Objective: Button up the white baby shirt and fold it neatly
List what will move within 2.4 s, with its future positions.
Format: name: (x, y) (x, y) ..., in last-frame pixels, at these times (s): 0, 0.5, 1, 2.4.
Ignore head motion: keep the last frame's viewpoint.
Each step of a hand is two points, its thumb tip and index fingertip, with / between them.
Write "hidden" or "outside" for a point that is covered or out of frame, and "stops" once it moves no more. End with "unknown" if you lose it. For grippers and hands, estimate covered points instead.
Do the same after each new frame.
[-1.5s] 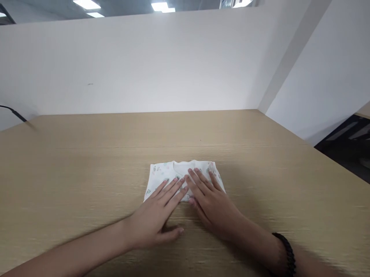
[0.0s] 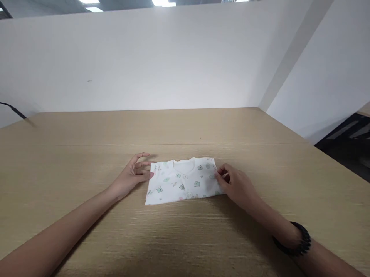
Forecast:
folded white patterned baby shirt: (184, 182) (186, 180) (187, 179) (186, 209)
left hand: (153, 174)/(149, 157) (151, 168)/(144, 158) (176, 205)/(181, 178) (156, 190)/(151, 185)
right hand: (216, 174)/(220, 177) (221, 176)/(220, 176) (192, 195)/(194, 170) (217, 194)/(210, 175)

